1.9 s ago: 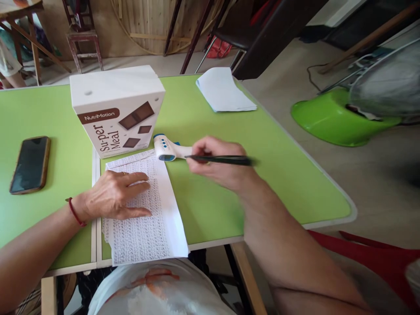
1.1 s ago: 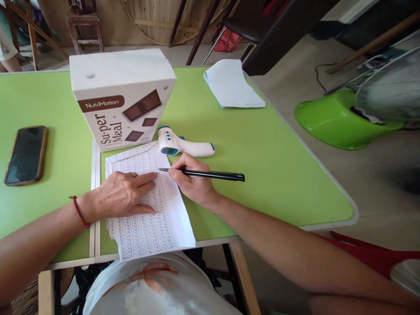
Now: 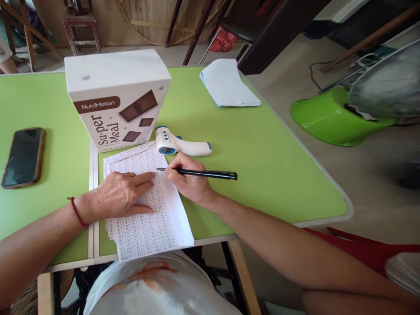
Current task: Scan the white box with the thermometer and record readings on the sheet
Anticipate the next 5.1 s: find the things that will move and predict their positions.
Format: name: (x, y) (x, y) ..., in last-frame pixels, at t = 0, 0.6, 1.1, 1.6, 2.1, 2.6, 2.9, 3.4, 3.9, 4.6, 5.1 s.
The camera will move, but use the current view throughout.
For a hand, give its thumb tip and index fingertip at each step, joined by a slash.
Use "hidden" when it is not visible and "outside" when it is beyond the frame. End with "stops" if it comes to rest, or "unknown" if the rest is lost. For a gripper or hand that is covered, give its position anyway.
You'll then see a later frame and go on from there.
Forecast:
white NutriMotion Super Meal box: (121, 111) (121, 111) (121, 111) (121, 111) (121, 111) (121, 111) (121, 111) (121, 111) (121, 111) (114, 102) (142, 138)
white and blue infrared thermometer: (178, 145) (178, 145) (178, 145) (178, 145) (178, 145) (178, 145) (178, 145) (178, 145) (178, 145) (218, 106) (188, 147)
black pen: (198, 172) (199, 172) (200, 172) (200, 173) (202, 171) (203, 171) (202, 172) (199, 183) (161, 182) stops
left hand: (157, 212)/(151, 186) (158, 212)/(151, 185) (157, 212)/(151, 185) (157, 211)/(151, 185) (156, 211)/(151, 186) (156, 211)/(151, 185) (156, 211)/(151, 186) (155, 207)/(147, 188) (113, 136)/(90, 110) (112, 137)/(97, 118) (132, 160)/(129, 141)
right hand: (169, 169)/(176, 175) (169, 169)/(176, 175) (170, 169)/(177, 174) (170, 169)/(178, 176) (172, 168)/(178, 174) (172, 168)/(179, 174) (172, 169)/(179, 175) (181, 163)/(179, 164) (181, 168)/(170, 169) (198, 138)/(204, 121) (172, 173)/(166, 159)

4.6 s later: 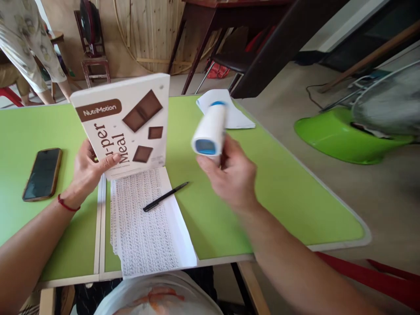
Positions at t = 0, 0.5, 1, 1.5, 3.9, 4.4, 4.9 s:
white NutriMotion Super Meal box: (126, 131) (147, 160) (146, 160) (150, 159) (154, 157) (141, 137) (129, 134)
white and blue infrared thermometer: (210, 136) (185, 170) (179, 170) (179, 173) (179, 175) (200, 154) (175, 164)
left hand: (123, 158)/(110, 142) (139, 178)/(137, 160) (138, 182)/(132, 157) (140, 185)/(134, 159) (138, 186)/(133, 156) (135, 172)/(124, 148) (123, 159)/(105, 134)
right hand: (197, 160)/(202, 145) (173, 191)/(169, 178) (166, 193)/(162, 184) (166, 197)/(160, 184) (168, 197)/(163, 181) (197, 182)/(191, 176) (180, 172)/(176, 160)

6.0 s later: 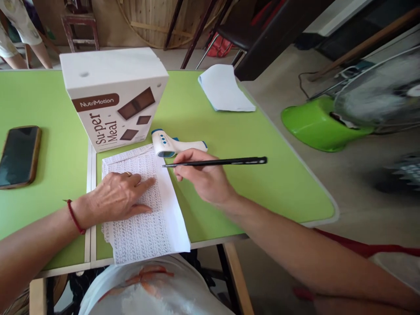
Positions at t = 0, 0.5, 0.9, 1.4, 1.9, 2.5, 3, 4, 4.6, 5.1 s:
black pen: (215, 162) (200, 178) (196, 179) (197, 180) (198, 180) (202, 180) (201, 180) (204, 179) (207, 181) (177, 194)
left hand: (151, 209)/(151, 181) (152, 209)/(148, 181) (151, 209)/(148, 182) (150, 209)/(147, 183) (152, 209)/(148, 181) (152, 209)/(149, 181) (152, 209)/(149, 181) (152, 208)/(151, 179) (152, 208)/(151, 179) (149, 197)/(145, 179)
right hand: (176, 168)/(176, 167) (168, 174)/(173, 181) (166, 175)/(171, 181) (167, 176)/(172, 182) (168, 175)/(173, 182) (169, 174)/(175, 181) (169, 175)/(174, 182) (171, 174)/(176, 180) (172, 174)/(179, 179) (185, 171)/(179, 175)

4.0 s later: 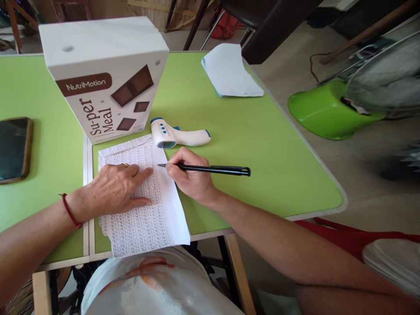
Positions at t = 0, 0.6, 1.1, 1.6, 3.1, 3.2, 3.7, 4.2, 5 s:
white NutriMotion Super Meal box: (111, 94) (111, 94) (111, 94) (108, 95) (140, 130) stops
white and blue infrared thermometer: (175, 136) (175, 136) (175, 136) (175, 136) (184, 141) (182, 144) (182, 143) (184, 142) (196, 140)
black pen: (205, 169) (209, 171) (176, 186) (148, 193) stops
left hand: (150, 201)/(149, 171) (151, 201)/(149, 171) (147, 189)/(142, 171) (102, 120)/(79, 86) (129, 151)/(117, 131) (130, 152)/(118, 130) (128, 154)/(118, 129) (130, 154)/(121, 130) (126, 159)/(119, 132)
right hand: (170, 165)/(176, 171) (171, 165)/(179, 170) (185, 162)/(178, 166) (184, 158)/(171, 152) (164, 178)/(159, 154) (163, 180)/(156, 154) (160, 178)/(157, 164) (159, 182)/(156, 164) (162, 189)/(160, 165)

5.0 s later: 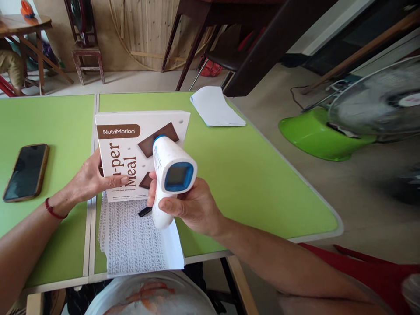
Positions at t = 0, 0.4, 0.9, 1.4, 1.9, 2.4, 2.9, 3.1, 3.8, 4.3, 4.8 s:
white NutriMotion Super Meal box: (141, 157) (130, 138) (106, 127) (110, 127) stops
white and blue infrared thermometer: (172, 173) (198, 151) (176, 157) (182, 151) stops
black pen: (146, 211) (146, 211) (146, 211) (162, 199) (240, 160) (186, 167) (184, 163) (180, 162) (176, 165) stops
left hand: (128, 181)/(124, 157) (124, 166)/(109, 140) (103, 150)/(89, 130) (108, 162)/(86, 139) (157, 236)/(167, 197) (156, 227)/(156, 194) (165, 214)/(153, 182) stops
right hand: (156, 207)/(155, 187) (174, 182)/(181, 166) (178, 167)/(174, 156) (175, 189)/(170, 192) (197, 158)/(204, 156) (159, 167)/(163, 165) (161, 162)/(163, 162) (162, 161)/(166, 167) (158, 164)/(163, 168) stops

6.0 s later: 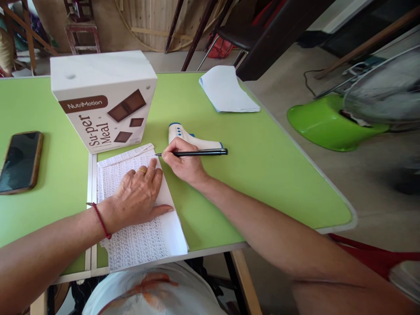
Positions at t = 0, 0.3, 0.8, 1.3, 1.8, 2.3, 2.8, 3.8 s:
white NutriMotion Super Meal box: (108, 109) (108, 109) (108, 109) (108, 109) (108, 109) (108, 109) (106, 110) (132, 131)
white and blue infrared thermometer: (190, 139) (190, 139) (190, 139) (190, 139) (190, 139) (190, 139) (190, 139) (167, 149)
black pen: (192, 153) (192, 154) (195, 152) (196, 152) (194, 153) (174, 172) (156, 180) (135, 176)
left hand: (170, 207)/(157, 173) (170, 207)/(157, 172) (170, 207)/(156, 173) (169, 207)/(156, 174) (170, 207)/(156, 173) (141, 184)/(135, 182) (106, 136)/(83, 103) (118, 147)/(106, 128)
right hand: (165, 154)/(169, 157) (164, 154)/(170, 157) (167, 152)/(171, 157) (167, 152)/(172, 156) (166, 154)/(171, 157) (183, 159)/(179, 163) (180, 166)/(173, 167) (152, 170)/(149, 158)

